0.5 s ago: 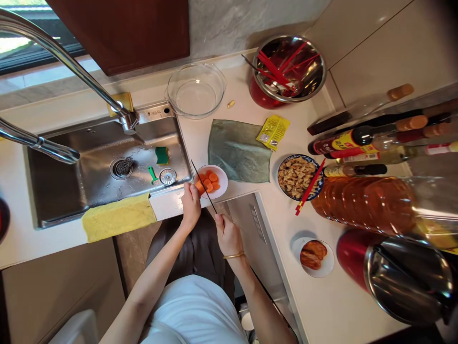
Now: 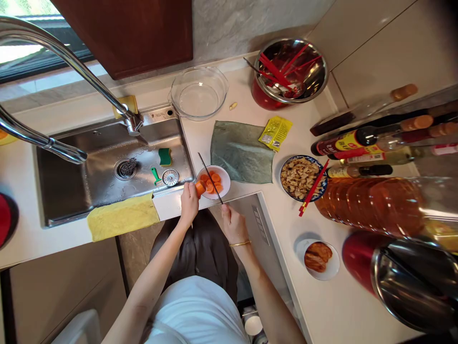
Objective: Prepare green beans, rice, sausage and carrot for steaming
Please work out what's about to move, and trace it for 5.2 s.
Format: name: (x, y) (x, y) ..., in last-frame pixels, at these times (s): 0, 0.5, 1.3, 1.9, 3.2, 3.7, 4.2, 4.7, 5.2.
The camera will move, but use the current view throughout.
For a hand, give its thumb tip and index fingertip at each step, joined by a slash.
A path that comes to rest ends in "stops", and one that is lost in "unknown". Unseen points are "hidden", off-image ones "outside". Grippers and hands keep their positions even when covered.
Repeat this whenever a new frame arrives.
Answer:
black kitchen knife: (211, 180) (206, 190) (199, 182) (213, 177) (205, 182) (211, 180) (209, 193) (211, 191) (212, 185)
left hand: (192, 183)/(196, 191) (193, 180)/(197, 189) (191, 179)/(194, 186) (196, 179)/(200, 189) (195, 183)/(198, 189) (194, 184)/(196, 190) (193, 181)/(199, 189) (200, 186)/(206, 191) (196, 187)/(201, 194)
right hand: (223, 204)/(220, 214) (223, 215)/(221, 225) (214, 204)/(214, 213) (224, 200)/(220, 210) (216, 203)/(215, 212) (222, 204)/(218, 214) (224, 219)/(223, 229) (223, 217)/(220, 226) (225, 212)/(219, 223)

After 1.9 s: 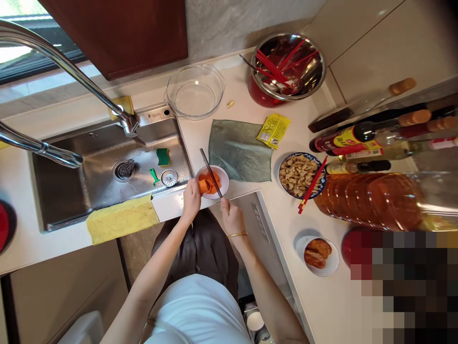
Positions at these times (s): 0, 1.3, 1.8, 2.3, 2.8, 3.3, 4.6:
black kitchen knife: (212, 176) (203, 181) (210, 179) (208, 191) (210, 190) (211, 183) (203, 188)
right hand: (223, 198)/(219, 209) (215, 201)/(214, 210) (221, 203)/(217, 213) (224, 218)/(222, 228) (222, 215)/(220, 225) (224, 210)/(219, 222) (216, 211)/(213, 220)

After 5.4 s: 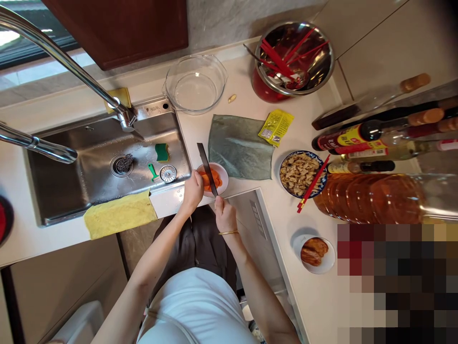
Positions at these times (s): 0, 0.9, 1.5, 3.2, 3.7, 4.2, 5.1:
black kitchen knife: (208, 171) (208, 177) (210, 178) (203, 182) (203, 184) (198, 178) (204, 205)
peeled carrot: (203, 179) (201, 178) (202, 181) hidden (199, 187) (204, 189) (215, 194)
right hand: (218, 197)/(212, 207) (220, 205)/(216, 216) (222, 206)/(218, 219) (216, 203)/(213, 212) (214, 204)/(213, 211) (215, 203)/(213, 209) (216, 218)/(227, 213)

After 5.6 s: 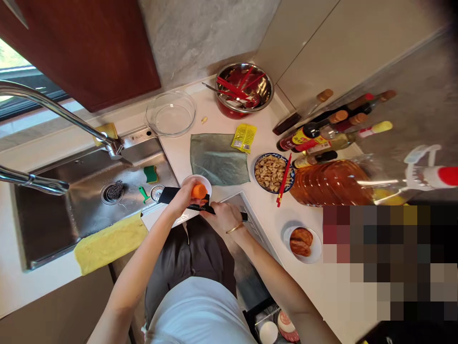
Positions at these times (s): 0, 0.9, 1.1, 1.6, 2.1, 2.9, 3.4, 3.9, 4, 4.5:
black kitchen knife: (195, 204) (221, 178) (214, 174) (281, 244) (357, 301) (297, 251) outside outside outside outside
peeled carrot: (199, 191) (174, 188) (183, 197) (222, 240) (280, 258) (244, 301) outside outside outside outside
white bowl of sliced sausage: (303, 244) (303, 244) (303, 244) (303, 244) (303, 244) (246, 244) outside outside outside outside
left hand: (196, 177)/(202, 185) (167, 179)/(177, 187) (180, 192)/(184, 193) (233, 228)/(227, 237) (306, 259)/(292, 239) (250, 294)/(242, 259) outside outside outside outside
right hand: (201, 213)/(212, 210) (231, 199)/(237, 195) (223, 199)/(228, 193) (274, 270)/(270, 269) (343, 322)/(333, 324) (297, 284)/(303, 289) outside outside outside outside

